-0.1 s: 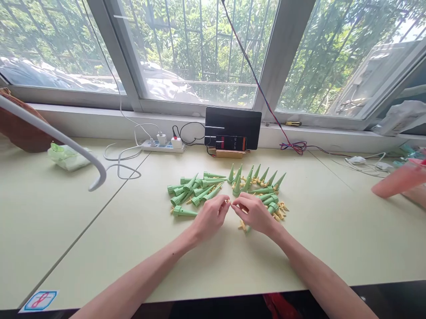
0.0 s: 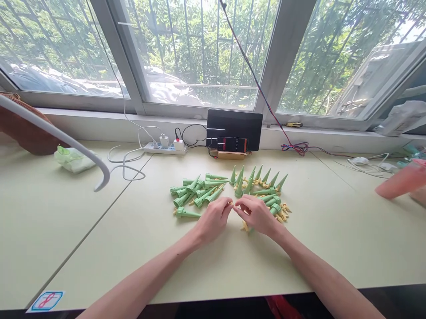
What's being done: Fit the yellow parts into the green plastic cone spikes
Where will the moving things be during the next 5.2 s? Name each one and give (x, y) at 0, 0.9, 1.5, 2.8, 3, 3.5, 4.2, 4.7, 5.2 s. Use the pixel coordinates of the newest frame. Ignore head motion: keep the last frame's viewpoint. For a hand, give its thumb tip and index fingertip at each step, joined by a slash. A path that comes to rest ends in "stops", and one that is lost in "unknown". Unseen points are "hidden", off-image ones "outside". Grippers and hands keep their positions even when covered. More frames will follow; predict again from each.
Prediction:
green plastic cone spike: (215, 195) (215, 195) (215, 195) (221, 196) (224, 195) (232, 204) (225, 199) stops
tiny yellow plastic piece: (234, 206) (233, 203) (237, 204) (237, 202) (237, 202) (235, 201) (253, 189) (262, 181) (272, 186)
left hand: (231, 204)/(231, 212) (230, 202)/(222, 216) (235, 214)/(226, 227) (221, 201)/(220, 195) (227, 200)/(224, 193) (234, 211)/(234, 205) (227, 204)/(220, 210) (229, 206)/(226, 211) (231, 205)/(226, 210)
right hand: (236, 207)/(235, 209) (237, 206)/(231, 206) (235, 205)/(240, 210) (239, 204)/(235, 203) (239, 201)/(235, 199) (237, 201)/(235, 198) (257, 186)/(252, 192) (264, 179)/(261, 184) (274, 187)/(271, 186)

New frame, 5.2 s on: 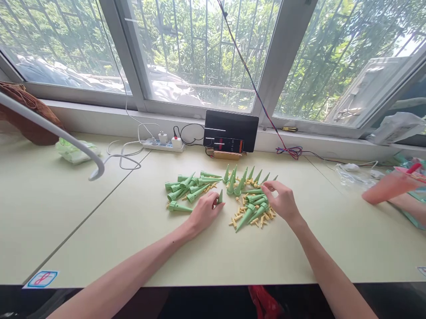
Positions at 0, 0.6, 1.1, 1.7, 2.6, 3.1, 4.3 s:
pile of green spikes and yellow parts: (253, 209) (253, 209) (255, 212) (261, 216) (261, 220) (248, 219) (242, 213)
left hand: (223, 203)/(217, 207) (221, 199)/(218, 199) (234, 218)/(232, 216) (260, 228)/(262, 204) (264, 238)/(266, 208) (245, 230)/(253, 207) (236, 227)/(242, 213)
right hand: (264, 187)/(262, 187) (261, 197)/(258, 191) (258, 200)/(256, 194) (263, 201)/(258, 200) (260, 201)/(251, 202) (247, 201)/(239, 203) (262, 198)/(259, 192)

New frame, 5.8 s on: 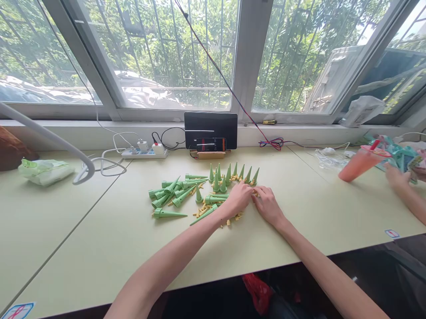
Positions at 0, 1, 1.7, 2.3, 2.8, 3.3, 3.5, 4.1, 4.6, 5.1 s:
left hand: (246, 194)/(249, 198) (226, 210)/(234, 209) (190, 198)/(193, 202) (197, 205)/(197, 205) (207, 218)/(202, 217) (201, 193)/(195, 197) (201, 198)/(193, 205) (197, 194)/(190, 201) (198, 197)/(192, 204) (198, 197)/(194, 203)
right hand: (253, 195)/(251, 191) (258, 198)/(255, 200) (242, 194)/(240, 197) (206, 192)/(204, 193) (221, 195)/(218, 199) (223, 194)/(221, 198) (224, 193)/(221, 196) (232, 186)/(233, 198) (221, 199)/(220, 198) (221, 202)/(219, 201)

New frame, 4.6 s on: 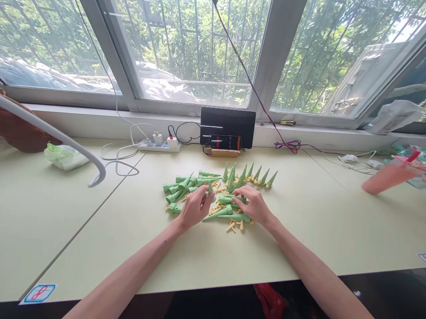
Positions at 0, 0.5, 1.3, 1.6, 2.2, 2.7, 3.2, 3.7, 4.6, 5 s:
green plastic cone spike: (210, 189) (211, 188) (206, 185) (203, 184) (203, 184) (204, 184) (206, 185) (210, 186) stops
small yellow plastic part: hidden hidden hidden hidden (212, 203) (212, 200) (219, 194) stops
left hand: (212, 194)/(206, 201) (213, 194)/(208, 200) (209, 192)/(208, 193) (206, 190)/(207, 191) (208, 189)/(206, 193) (208, 190)/(207, 194) (211, 191)/(211, 189) (214, 193)/(215, 190) (214, 193)/(215, 194) (216, 194)/(217, 194)
right hand: (234, 198)/(233, 197) (233, 201)/(232, 200) (221, 199)/(220, 202) (209, 193)/(206, 198) (207, 213)/(210, 211) (210, 212)/(213, 209) (221, 196)/(223, 201) (226, 192)/(219, 194) (224, 194)/(218, 193) (223, 195)/(218, 193)

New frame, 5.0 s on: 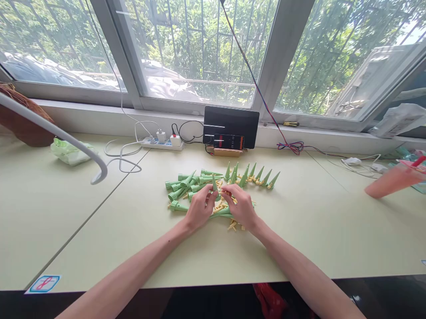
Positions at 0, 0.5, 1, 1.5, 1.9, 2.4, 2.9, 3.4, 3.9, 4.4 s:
right hand: (225, 194)/(220, 192) (226, 192)/(222, 188) (224, 193)/(222, 189) (226, 192)/(222, 194) (223, 193)/(222, 191) (226, 192)/(223, 192) (225, 191)/(222, 191) (223, 194)/(221, 191) (224, 193)/(222, 193) (224, 194)/(226, 203)

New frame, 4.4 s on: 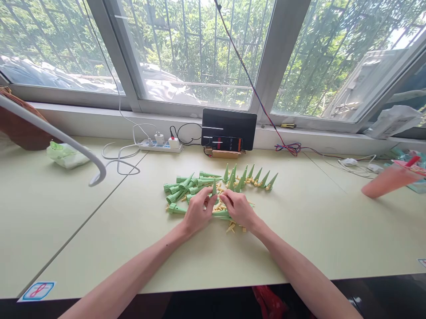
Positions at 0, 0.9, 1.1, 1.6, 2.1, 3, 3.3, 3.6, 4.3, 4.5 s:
right hand: (222, 196)/(224, 205) (222, 196)/(222, 204) (223, 195)/(220, 197) (223, 195)/(220, 195) (223, 195)/(220, 194) (224, 195)/(219, 196) (223, 196)/(219, 194) stops

